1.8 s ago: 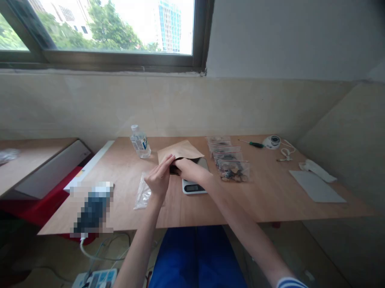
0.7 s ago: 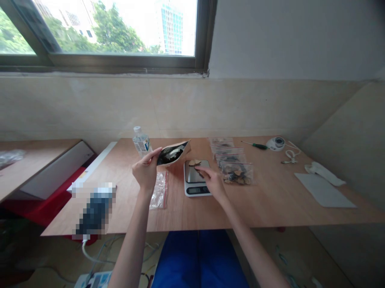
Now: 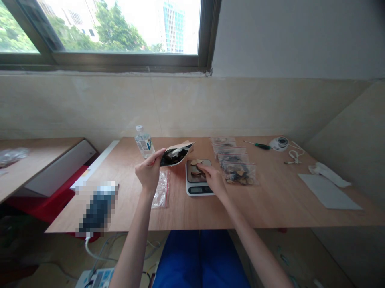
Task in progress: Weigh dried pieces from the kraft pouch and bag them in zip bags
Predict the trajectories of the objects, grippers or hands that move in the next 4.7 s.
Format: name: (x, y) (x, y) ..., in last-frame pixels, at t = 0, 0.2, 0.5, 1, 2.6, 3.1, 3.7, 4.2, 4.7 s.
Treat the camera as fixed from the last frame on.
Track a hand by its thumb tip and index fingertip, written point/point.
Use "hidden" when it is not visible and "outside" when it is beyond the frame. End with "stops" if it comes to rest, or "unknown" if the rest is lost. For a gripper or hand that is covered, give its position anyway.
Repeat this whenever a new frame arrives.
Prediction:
kraft paper pouch: (176, 155) (178, 155) (179, 155) (181, 156) (183, 158) (185, 154) (191, 152) (189, 156) (181, 150)
left hand: (161, 155)/(162, 150) (162, 156)/(164, 150) (163, 156)/(166, 151) (165, 156)/(168, 151) (169, 158)/(171, 153) (174, 160)/(175, 155) (188, 171)/(195, 164) (181, 168)/(188, 160) (162, 159)/(166, 152)
right hand: (206, 171)/(197, 165) (210, 165)/(207, 158) (212, 166)/(210, 161) (207, 162)/(205, 158) (217, 160)/(215, 158) (190, 164)/(181, 168) (180, 172)/(175, 170) (168, 170)/(167, 163) (168, 165)/(163, 169)

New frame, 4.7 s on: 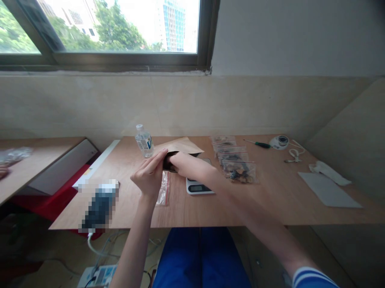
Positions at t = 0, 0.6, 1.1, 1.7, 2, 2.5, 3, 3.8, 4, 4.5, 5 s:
kraft paper pouch: (180, 149) (175, 147) (170, 148) (172, 149) (171, 148) (177, 144) stops
bunch of brown dried pieces: hidden (200, 159) (196, 165) (194, 166) (196, 165) (195, 165) (198, 166) stops
small tan dried piece: hidden hidden hidden (173, 174) (173, 174) (173, 174) (173, 174) (172, 173) (172, 173) (182, 174) (192, 174)
left hand: (162, 157)/(166, 150) (161, 147)/(161, 142) (157, 147)/(155, 144) (159, 147)/(158, 144) (158, 146)/(158, 143) (166, 134)/(165, 133) (164, 143)/(160, 140) (174, 176)/(174, 174) (174, 174)/(174, 175) (181, 171)/(183, 174) (192, 173)/(191, 172)
right hand: (168, 164)/(162, 167) (205, 155)/(198, 149) (195, 162)/(191, 160) (197, 164)/(190, 163) (201, 162)/(198, 155) (202, 173)/(201, 168) (199, 175)/(197, 172) (193, 167)/(192, 168) (203, 161)/(202, 161) (209, 159)/(208, 161) (222, 169)/(217, 171)

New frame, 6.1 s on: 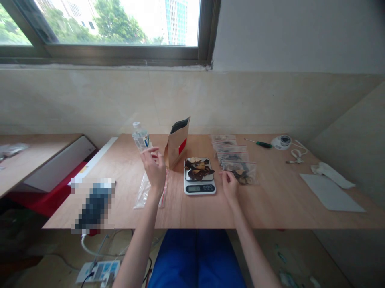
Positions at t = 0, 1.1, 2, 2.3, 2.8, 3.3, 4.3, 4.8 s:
clear zip bag: (148, 190) (169, 177) (177, 177) (178, 176) (180, 177) (175, 176) (174, 181) (176, 181)
bunch of brown dried pieces: (199, 169) (199, 169) (199, 169) (198, 170) (197, 170) (182, 174) (193, 166) (190, 167)
left hand: (158, 153)/(158, 149) (170, 195)/(169, 196) (168, 178)/(170, 184) (169, 178)/(172, 173) (172, 179)/(172, 173) (168, 181)/(170, 174) (167, 182)/(168, 176) (170, 182)/(173, 177)
right hand: (224, 172)/(219, 175) (185, 191)/(184, 184) (198, 174)/(204, 166) (206, 174)/(205, 166) (207, 167)/(206, 159) (182, 173)/(181, 161) (198, 171)/(196, 168) (195, 163)/(192, 160)

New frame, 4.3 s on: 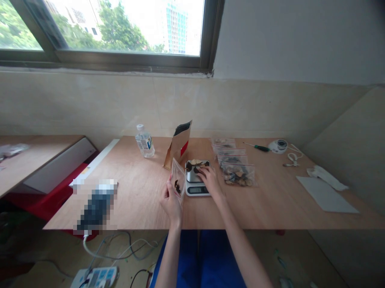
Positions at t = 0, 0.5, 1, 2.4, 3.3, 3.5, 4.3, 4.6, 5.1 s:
bunch of brown dried pieces: (196, 166) (196, 165) (179, 181) (174, 188) stops
right hand: (199, 173)/(197, 170) (198, 164)/(194, 162) (184, 173)/(178, 171) (195, 169)/(201, 159) (202, 160)/(201, 158) (186, 169)/(184, 164) (187, 170)/(191, 158) (194, 167)/(191, 162) (206, 165)/(202, 161)

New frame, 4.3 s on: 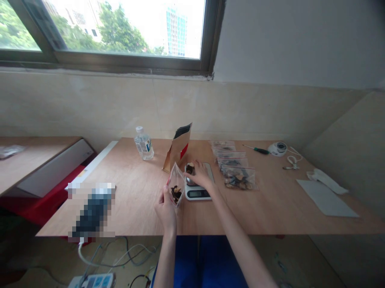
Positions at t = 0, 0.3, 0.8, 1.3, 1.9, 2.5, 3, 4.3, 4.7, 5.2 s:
clear zip bag: (176, 186) (173, 186) (176, 186) (179, 184) (175, 183) (173, 184) (176, 184) (199, 200) stops
bunch of brown dried pieces: (176, 193) (172, 194) (175, 194) (179, 191) (174, 188) (172, 189) (176, 187) (199, 204) stops
left hand: (167, 186)/(169, 181) (163, 187)/(165, 181) (166, 187)/(169, 182) (171, 184)/(175, 180) (165, 186)/(171, 184) (164, 188)/(172, 189) (167, 188)/(175, 191) (184, 191)/(186, 192) stops
right hand: (186, 173)/(191, 161) (194, 170)/(191, 165) (206, 168)/(202, 164) (191, 164)/(191, 157) (197, 169)/(192, 167) (195, 173)/(194, 169) (187, 177)/(181, 173) (218, 187)/(213, 187) (221, 186)/(218, 184) (217, 188)/(216, 188)

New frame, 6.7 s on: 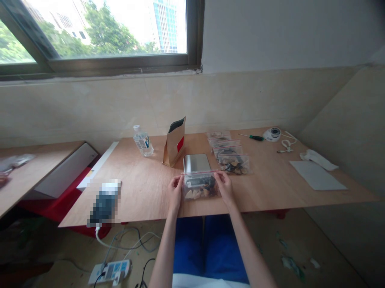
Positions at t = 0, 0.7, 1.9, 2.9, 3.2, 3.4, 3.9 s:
right hand: (215, 174)/(215, 174) (214, 175)/(213, 175) (210, 177)/(209, 177) stops

